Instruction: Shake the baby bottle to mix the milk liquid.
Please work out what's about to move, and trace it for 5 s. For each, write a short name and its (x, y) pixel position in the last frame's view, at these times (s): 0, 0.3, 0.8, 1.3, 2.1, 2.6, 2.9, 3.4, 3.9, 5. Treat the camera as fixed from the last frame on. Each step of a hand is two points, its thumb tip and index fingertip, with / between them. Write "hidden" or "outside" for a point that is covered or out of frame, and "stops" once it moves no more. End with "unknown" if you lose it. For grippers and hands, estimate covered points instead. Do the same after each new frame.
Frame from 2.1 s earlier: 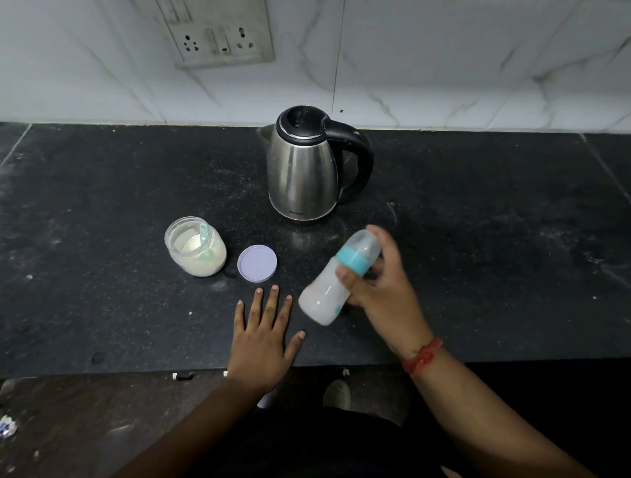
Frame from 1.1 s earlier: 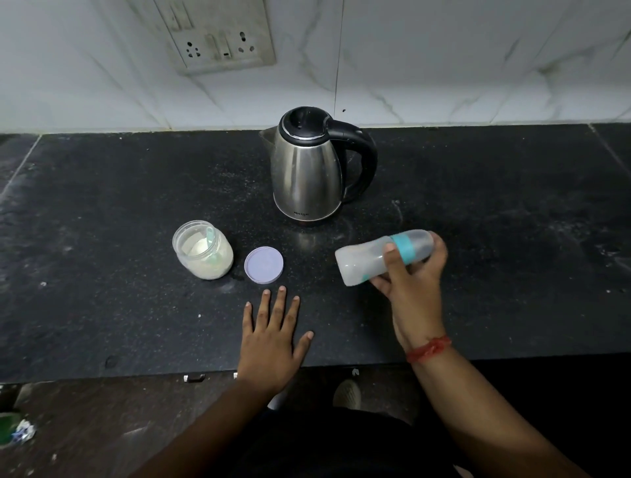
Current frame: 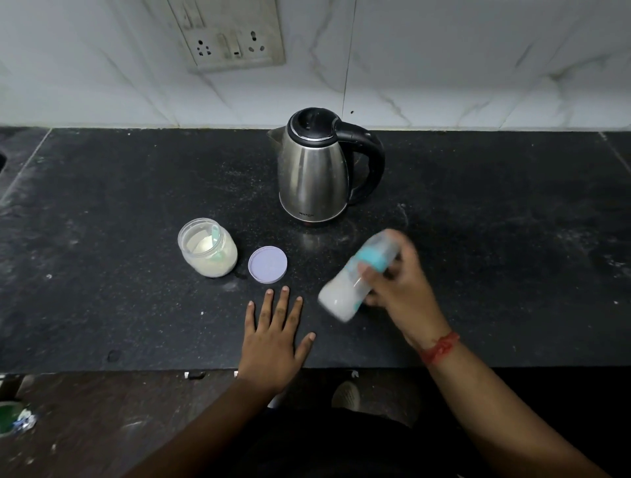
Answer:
baby bottle with teal collar: (358, 277) (354, 275) (354, 280) (374, 262) (386, 255) (419, 241) (423, 239) (416, 235) (393, 241) (383, 244)
right hand: (361, 264)/(381, 232) (357, 262)/(379, 229) (364, 262)/(389, 228) (376, 251)/(405, 225) (391, 242)/(416, 221) (418, 234)/(449, 219) (421, 232)/(457, 217) (416, 230)/(443, 214) (400, 232)/(426, 207) (387, 232)/(417, 201)

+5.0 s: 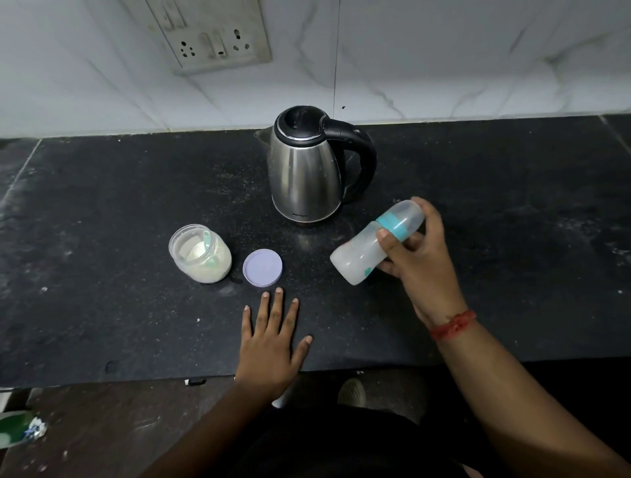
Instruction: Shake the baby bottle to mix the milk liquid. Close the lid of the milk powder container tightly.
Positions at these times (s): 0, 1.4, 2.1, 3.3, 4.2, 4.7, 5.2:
baby bottle with teal collar: (377, 242) (341, 231) stops
clear milk powder jar: (200, 254) (200, 254) (202, 248) (242, 229) (237, 229) (244, 235) (241, 242)
round lavender lid: (262, 268) (257, 267) (263, 253) (252, 215) (253, 214) (255, 218) (240, 228)
left hand: (306, 336)/(292, 301) (197, 233)/(163, 198) (222, 267)/(196, 230) (260, 245)/(244, 197) (263, 249)/(252, 197) (266, 254)/(262, 207) (259, 257)/(235, 211)
right hand: (379, 231)/(409, 198) (251, 269)/(257, 237) (254, 269)/(256, 229) (245, 241)/(235, 186) (236, 223)/(258, 178) (235, 223)/(257, 202) (266, 232)/(262, 198)

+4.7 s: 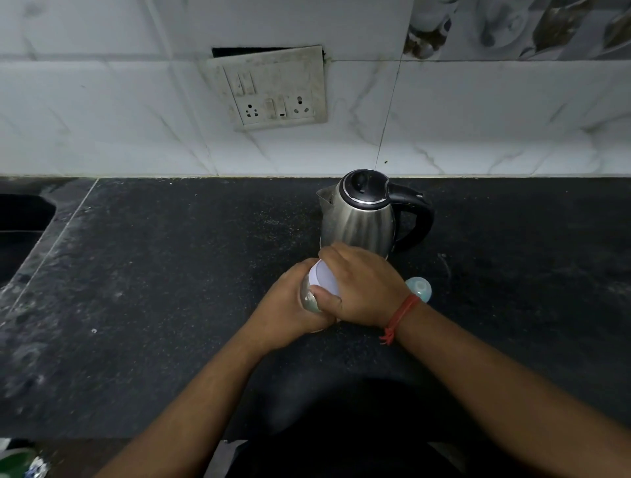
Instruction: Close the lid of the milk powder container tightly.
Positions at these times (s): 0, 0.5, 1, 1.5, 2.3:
clear milk powder jar: (314, 296) (304, 299) (304, 305) stops
round lavender lid: (325, 279) (302, 285) (302, 293) stops
steel electric kettle: (360, 221) (360, 221) (360, 221) (360, 221) (357, 234)
left hand: (335, 317)/(330, 268) (320, 315)/(299, 268) (320, 325)/(295, 273) (344, 226)/(311, 182) (355, 228)/(324, 192)
right hand: (310, 286)/(324, 262) (328, 290)/(324, 256) (333, 305)/(326, 265) (433, 224)/(440, 193) (418, 227)/(416, 201)

